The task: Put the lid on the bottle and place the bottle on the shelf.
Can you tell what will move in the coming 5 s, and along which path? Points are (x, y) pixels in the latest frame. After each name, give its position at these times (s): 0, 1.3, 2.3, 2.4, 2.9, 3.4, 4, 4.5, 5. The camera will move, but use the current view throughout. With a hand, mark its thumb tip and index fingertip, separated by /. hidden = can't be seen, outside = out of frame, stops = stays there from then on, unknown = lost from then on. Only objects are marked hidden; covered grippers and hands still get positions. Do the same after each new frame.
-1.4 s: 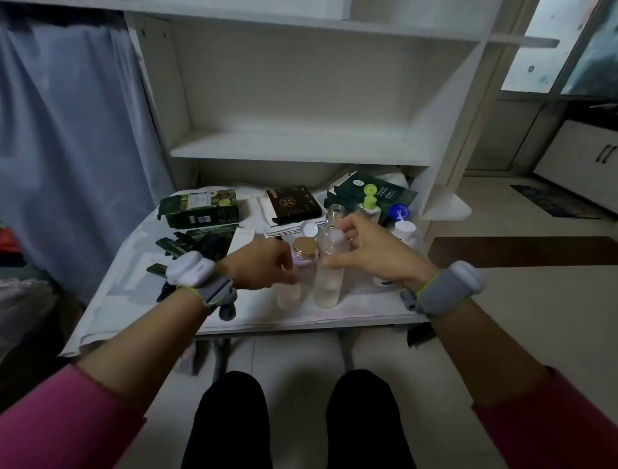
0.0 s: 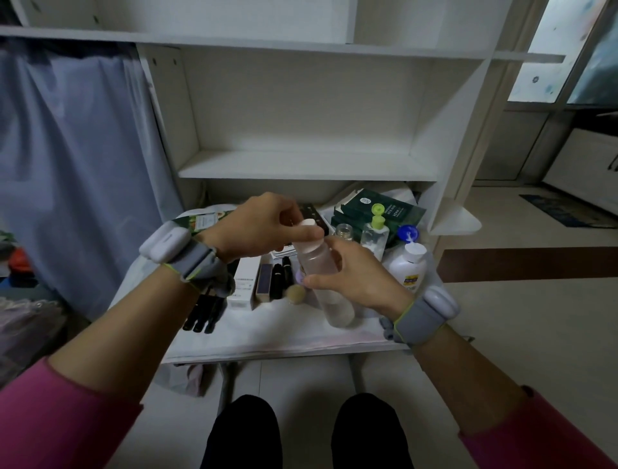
tall frosted toner bottle: (325, 283) (321, 289) (323, 290) (322, 291) (317, 284) (318, 287) (302, 235) (289, 164) (301, 48)
white toner bottle cap: (307, 230) (304, 237) (314, 235) (314, 235) (308, 226) (314, 224) (297, 161) (287, 78) outside
left hand: (325, 231)/(303, 230) (311, 245)/(317, 228) (313, 241)/(324, 212) (306, 242)/(324, 210) (311, 239)/(321, 208) (316, 230)/(322, 210) (307, 207)/(307, 189) (297, 198)/(297, 183) (307, 80)/(301, 77)
right hand: (299, 278)/(308, 248) (297, 282)/(304, 260) (308, 279)/(302, 263) (309, 280)/(301, 264) (304, 273)/(297, 256) (306, 270)/(300, 245) (296, 225)/(298, 202) (285, 151)/(293, 147) (335, 137)/(341, 141)

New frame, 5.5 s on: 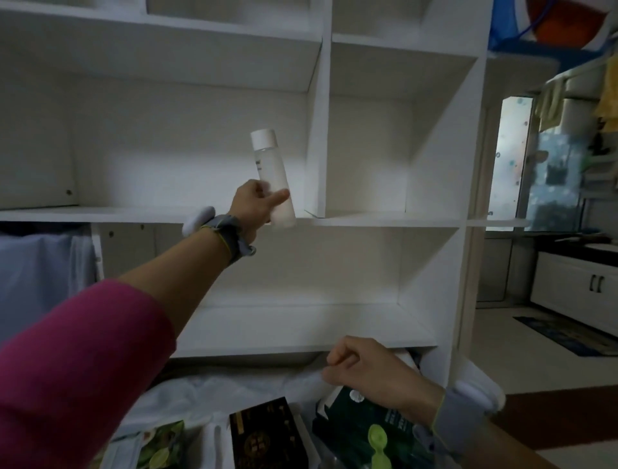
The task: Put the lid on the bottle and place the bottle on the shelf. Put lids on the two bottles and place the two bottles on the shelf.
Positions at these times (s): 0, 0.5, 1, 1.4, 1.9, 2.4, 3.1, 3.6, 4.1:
tall frosted toner bottle: (274, 185) (295, 180) (304, 183) stops
white toner bottle cap: (264, 139) (292, 144) (303, 150) (301, 151) (301, 151) (301, 151) (301, 151) (301, 151) hidden
left hand: (286, 189)/(274, 189) (305, 184)/(289, 181) (306, 204)/(293, 192) (293, 207)/(284, 194) (292, 235)/(283, 227) (280, 411)/(276, 401) outside outside outside
right hand: (319, 368)/(326, 363) (323, 381)/(329, 373) (313, 380)/(319, 373) (308, 374)/(314, 372) (298, 381)/(303, 382) outside/(308, 467) outside outside outside

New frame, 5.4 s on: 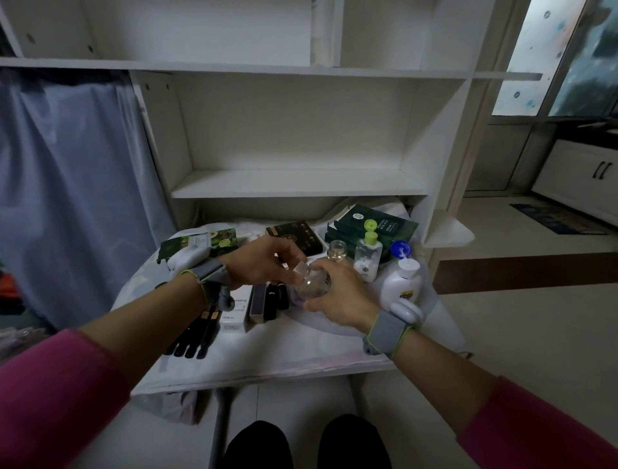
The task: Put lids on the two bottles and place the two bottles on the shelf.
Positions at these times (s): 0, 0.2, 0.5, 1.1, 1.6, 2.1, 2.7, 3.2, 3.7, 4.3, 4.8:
clear bottle of amber capsules: (314, 283) (312, 284) (309, 287) (310, 287) (310, 288) (312, 285) (326, 297) (331, 302) stops
small gold bottle cap: (298, 270) (297, 270) (294, 273) (294, 273) (295, 272) (299, 270) (327, 269) (333, 271) (336, 262) hidden hidden
white lotion bottle with blue flip cap: (401, 285) (401, 285) (401, 285) (401, 285) (401, 285) (401, 285) (401, 285) (401, 285) (397, 288) (392, 292) (365, 288)
left hand: (304, 278)/(305, 267) (307, 275)/(298, 275) (303, 281)/(292, 275) (303, 271)/(305, 263) (302, 274)/(304, 266) (305, 271)/(303, 269) (324, 289)/(323, 268) (341, 293)/(336, 276) (365, 276)/(351, 251) (377, 260)/(389, 239) (373, 234)/(377, 249)
right hand: (304, 307)/(309, 264) (306, 304)/(308, 264) (303, 306)/(305, 265) (300, 309)/(306, 270) (304, 311)/(310, 268) (306, 308)/(310, 268) (298, 303)/(323, 272) (315, 303)/(333, 268) (374, 260)/(371, 232) (391, 294)/(396, 273) (358, 282)/(362, 273)

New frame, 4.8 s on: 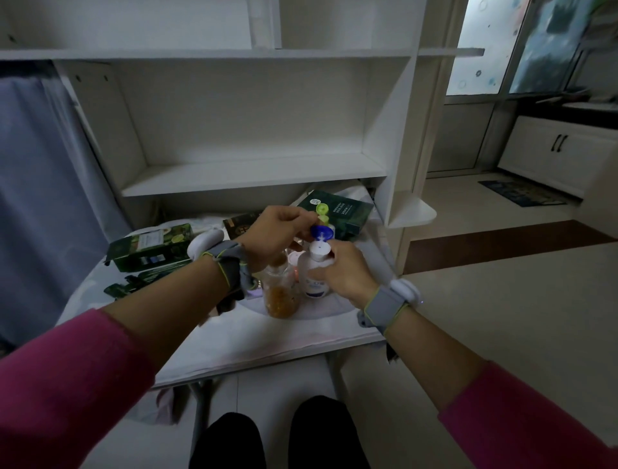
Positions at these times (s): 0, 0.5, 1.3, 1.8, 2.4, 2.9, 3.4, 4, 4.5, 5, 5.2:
clear bottle of amber capsules: (280, 290) (280, 290) (278, 288) (277, 289) (246, 252) (211, 195) (188, 130) (184, 42) (192, 7) (205, 13) (207, 13)
small gold bottle cap: hidden hidden (274, 260) (275, 260) (238, 211) (200, 151) (175, 83) outside outside outside outside
white lotion bottle with blue flip cap: (316, 271) (313, 270) (317, 276) (317, 280) (293, 252) (268, 192) (252, 122) (241, 43) outside (238, 4) outside
left hand: (315, 216)/(321, 231) (319, 237)/(321, 235) (288, 296)/(283, 263) (287, 297)/(280, 262) (260, 242)/(249, 225) (224, 183)/(212, 176) (198, 112)/(189, 109) (196, 21)/(182, 24) outside outside (216, 16)/outside
right hand: (306, 265)/(311, 256) (304, 267)/(306, 253) (304, 266)/(311, 251) (305, 270)/(312, 253) (279, 240)/(299, 222) (256, 175)/(277, 160) (240, 105)/(258, 88) (227, 22)/(246, 10) outside outside (233, 23)/(247, 7)

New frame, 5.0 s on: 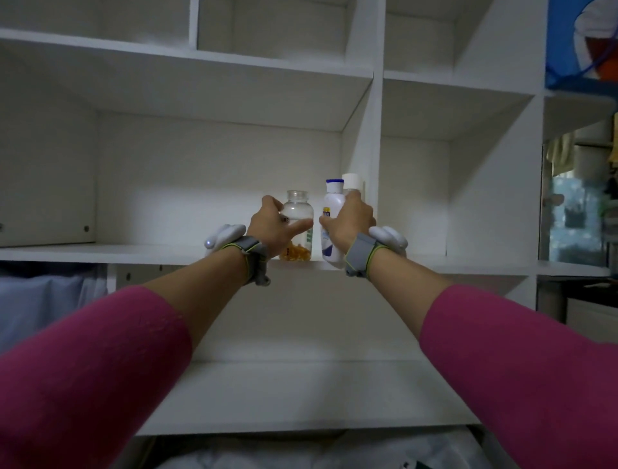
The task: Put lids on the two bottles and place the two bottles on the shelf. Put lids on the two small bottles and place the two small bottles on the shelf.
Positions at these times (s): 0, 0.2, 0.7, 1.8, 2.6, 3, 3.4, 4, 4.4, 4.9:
left hand: (313, 218)/(284, 208) (308, 232)/(282, 215) (311, 242)/(284, 234) (306, 243)/(280, 232) (349, 309)/(312, 287) (427, 439)/(379, 393) outside outside outside outside
right hand: (322, 215)/(343, 203) (323, 236)/(341, 223) (322, 246)/(347, 232) (327, 244)/(342, 241) (387, 305)/(420, 308) (455, 422)/(495, 425) outside outside outside outside

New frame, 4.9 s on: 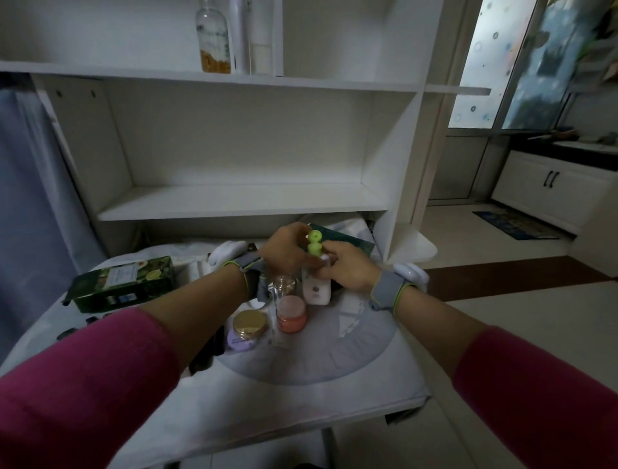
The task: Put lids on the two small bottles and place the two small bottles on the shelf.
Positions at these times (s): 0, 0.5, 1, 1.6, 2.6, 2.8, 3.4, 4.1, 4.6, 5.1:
small clear bottle with green flip cap: (316, 278) (302, 270) (301, 266) (326, 279) (321, 294) stops
wide gold jar lid: (250, 323) (250, 323) (250, 323) (250, 323) (249, 322) (249, 328) (253, 321) (263, 300) (254, 309) (257, 311)
small pink cream jar: (291, 314) (291, 314) (291, 314) (291, 314) (291, 314) (291, 314) (287, 315) (276, 307) (267, 309) (271, 313)
left hand: (325, 266)/(313, 233) (304, 220)/(299, 224) (296, 225)/(301, 232) (280, 255)/(283, 270) (261, 304)/(257, 294) (262, 321)/(255, 301) (263, 324)/(253, 295) (273, 288)/(265, 299) (264, 311)/(262, 302) (264, 306)/(258, 297)
right hand: (313, 273)/(314, 265) (300, 262)/(303, 251) (296, 260)/(304, 249) (321, 274)/(331, 263) (305, 249)/(319, 230) (276, 256)/(282, 238) (276, 311)/(296, 286) (266, 329)/(281, 289) (253, 330)/(263, 294) (256, 333)/(270, 290)

